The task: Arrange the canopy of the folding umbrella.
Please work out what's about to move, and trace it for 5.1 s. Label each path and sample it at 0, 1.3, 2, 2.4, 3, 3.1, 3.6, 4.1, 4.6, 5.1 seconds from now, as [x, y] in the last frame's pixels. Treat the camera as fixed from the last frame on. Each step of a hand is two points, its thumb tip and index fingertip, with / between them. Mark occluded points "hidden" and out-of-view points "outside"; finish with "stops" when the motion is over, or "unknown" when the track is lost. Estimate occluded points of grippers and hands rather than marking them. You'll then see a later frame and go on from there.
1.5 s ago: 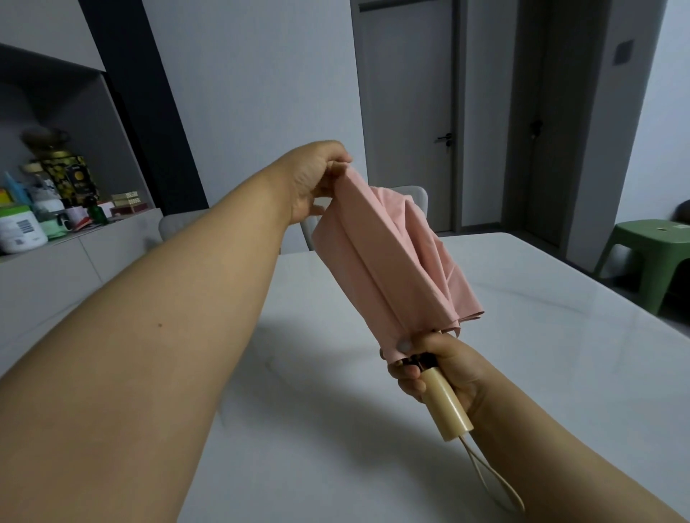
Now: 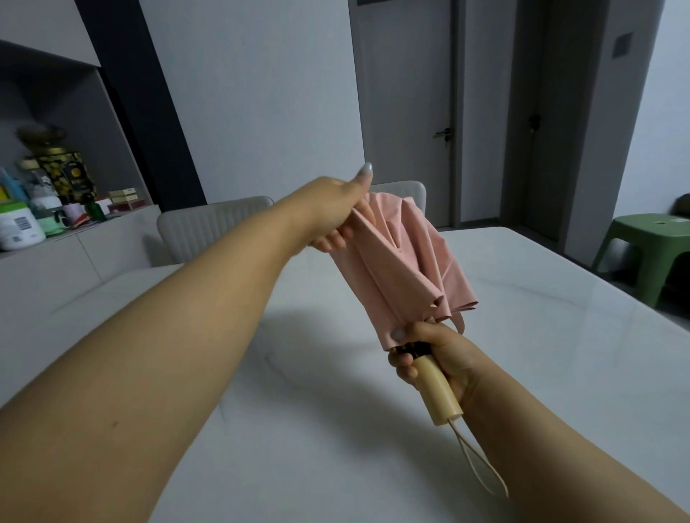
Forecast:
pink folding umbrella: [403, 280] [410, 272] [404, 275] [408, 271] [403, 276] [401, 277] [395, 281] [422, 267] [414, 271] [414, 270]
left hand: [373, 163]/[379, 221] [335, 254]/[332, 239] [310, 219]/[303, 199] [369, 209]/[367, 213] [354, 218]/[386, 231] [350, 220]/[385, 232] [337, 227]/[375, 236] [380, 283]/[380, 292] [376, 269]/[375, 281] [347, 142]/[353, 166]
right hand: [391, 344]/[389, 335] [396, 325]/[403, 327] [385, 333]/[391, 335] [383, 332]/[382, 337] [385, 339]/[360, 324] [382, 341]/[360, 326] [382, 338]/[373, 338] [399, 294]/[390, 312] [390, 321]/[391, 328] [389, 336]/[386, 328]

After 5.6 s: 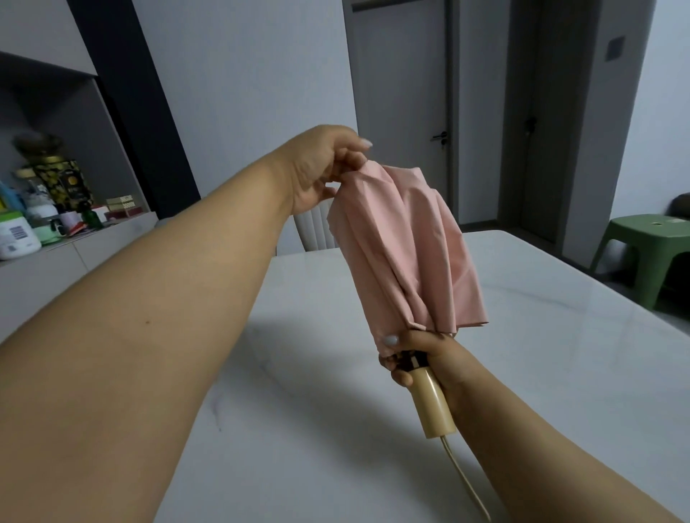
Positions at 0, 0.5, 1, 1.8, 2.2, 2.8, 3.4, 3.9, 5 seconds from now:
left hand: [370, 154]/[361, 160] [362, 171]/[366, 159] [398, 213]/[373, 232] [388, 270]/[378, 288] [401, 266]/[380, 284] [373, 279]/[384, 300] [400, 272]/[387, 299] [398, 263]/[381, 302] [341, 319]/[352, 292]
right hand: [382, 350]/[381, 342] [381, 355]/[375, 345] [384, 341]/[384, 336] [374, 345]/[378, 338] [379, 342]/[378, 337] [375, 346]/[376, 340] [380, 343]/[378, 339] [379, 350]/[380, 345] [393, 312]/[388, 333]

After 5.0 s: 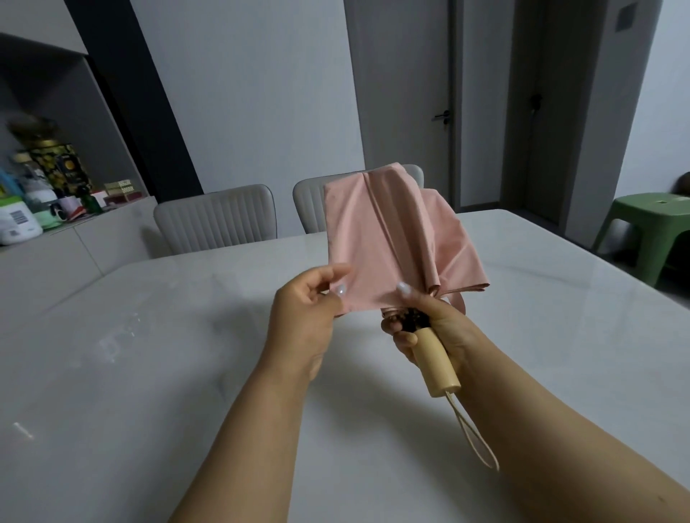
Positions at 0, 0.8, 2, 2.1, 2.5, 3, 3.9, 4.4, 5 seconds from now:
pink folding umbrella: [401, 259] [399, 255] [393, 259] [393, 258] [385, 263] [398, 261] [385, 265] stops
left hand: [341, 294]/[352, 267] [305, 169]/[313, 192] [352, 184]/[382, 209] [349, 185]/[380, 214] [325, 202]/[365, 216] [314, 169]/[324, 191] [344, 154]/[347, 152] [341, 151]/[343, 157] [342, 160]/[347, 148]
right hand: [392, 285]/[388, 306] [384, 310]/[394, 318] [374, 328]/[347, 309] [374, 328]/[343, 308] [383, 324]/[370, 318] [383, 327]/[387, 334] [374, 338]/[379, 339] [374, 338]/[380, 343] [375, 343]/[375, 344]

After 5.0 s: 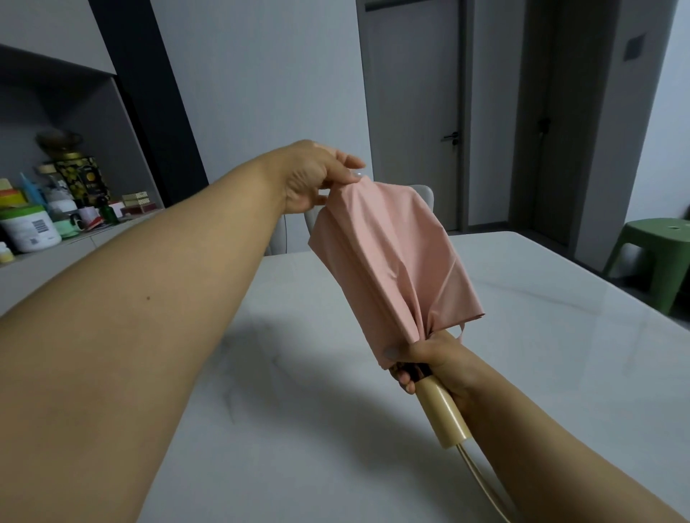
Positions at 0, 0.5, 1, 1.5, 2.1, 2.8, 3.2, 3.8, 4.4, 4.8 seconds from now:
pink folding umbrella: [395, 289] [403, 281] [402, 285] [409, 288] [421, 283] [420, 282] [416, 280] [413, 278] [409, 279] [407, 279]
left hand: [358, 183]/[364, 172] [335, 112]/[332, 110] [349, 173]/[357, 170] [364, 164]/[349, 172] [374, 277]/[373, 274] [370, 303]/[355, 316] [377, 232]/[365, 254] [355, 132]/[345, 170] [357, 189]/[344, 194] [342, 199]/[345, 202]
right hand: [387, 366]/[387, 367] [396, 356]/[394, 353] [392, 362]/[391, 356] [392, 358]/[391, 357] [396, 340]/[403, 345] [408, 302]/[397, 325] [391, 329]/[390, 339] [382, 337]/[388, 343] [383, 339]/[388, 351] [381, 338]/[389, 351]

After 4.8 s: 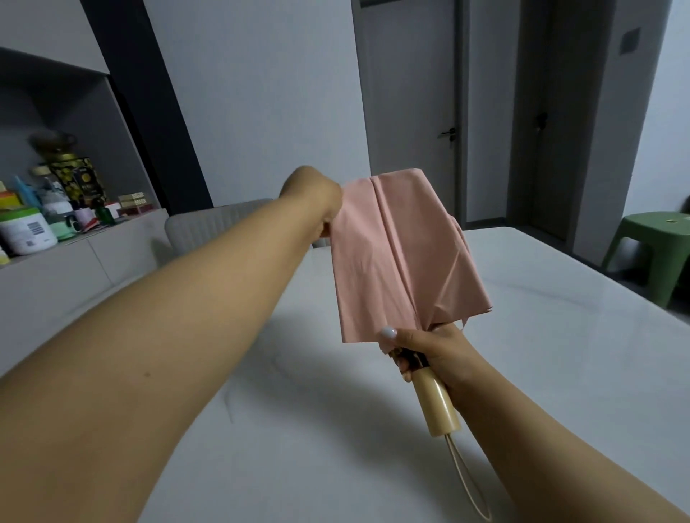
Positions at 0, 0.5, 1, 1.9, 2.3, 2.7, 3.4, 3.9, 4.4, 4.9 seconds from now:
left hand: [338, 197]/[340, 200] [317, 197]/[310, 201] [379, 207]/[381, 231] [354, 214]/[337, 234] [375, 154]/[368, 177] [358, 156]/[348, 176] [329, 131]/[341, 141] [344, 191]/[342, 192] [344, 210]/[336, 201] [368, 226]/[362, 221]
right hand: [378, 336]/[386, 349] [388, 332]/[390, 341] [396, 342]/[389, 346] [382, 342]/[386, 341] [389, 352]/[387, 349] [395, 354]/[386, 344] [393, 355]/[386, 350] [392, 352]/[386, 347] [458, 304]/[380, 324] [399, 321]/[390, 327]

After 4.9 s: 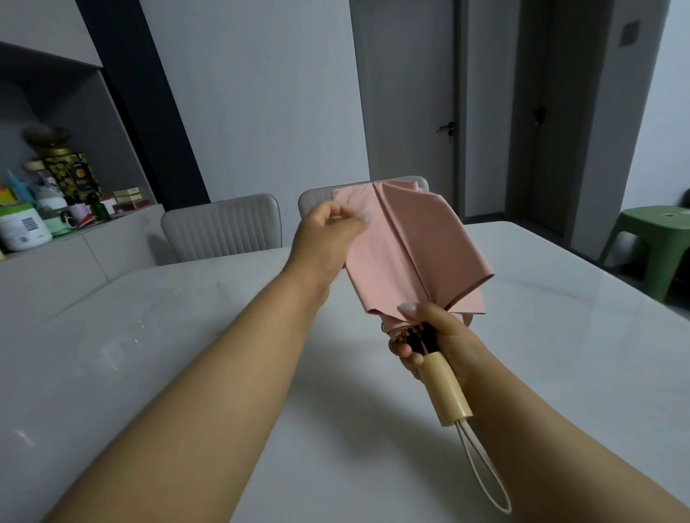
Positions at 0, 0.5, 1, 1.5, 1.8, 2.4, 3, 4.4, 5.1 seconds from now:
pink folding umbrella: [410, 276] [411, 273] [397, 281] [401, 281] [388, 285] [391, 284] [384, 288] [374, 294] [374, 288]
left hand: [364, 219]/[357, 215] [372, 295]/[365, 265] [295, 191]/[305, 216] [364, 227]/[350, 213] [363, 235]/[355, 237] [344, 226]/[312, 226] [348, 151]/[342, 190] [334, 189]/[329, 189] [335, 173]/[338, 171]
right hand: [394, 315]/[386, 322] [396, 320]/[396, 328] [385, 336]/[387, 347] [376, 338]/[378, 345] [378, 342]/[364, 338] [385, 347]/[378, 335] [380, 358]/[373, 344] [377, 374]/[373, 363] [381, 369]/[376, 358]

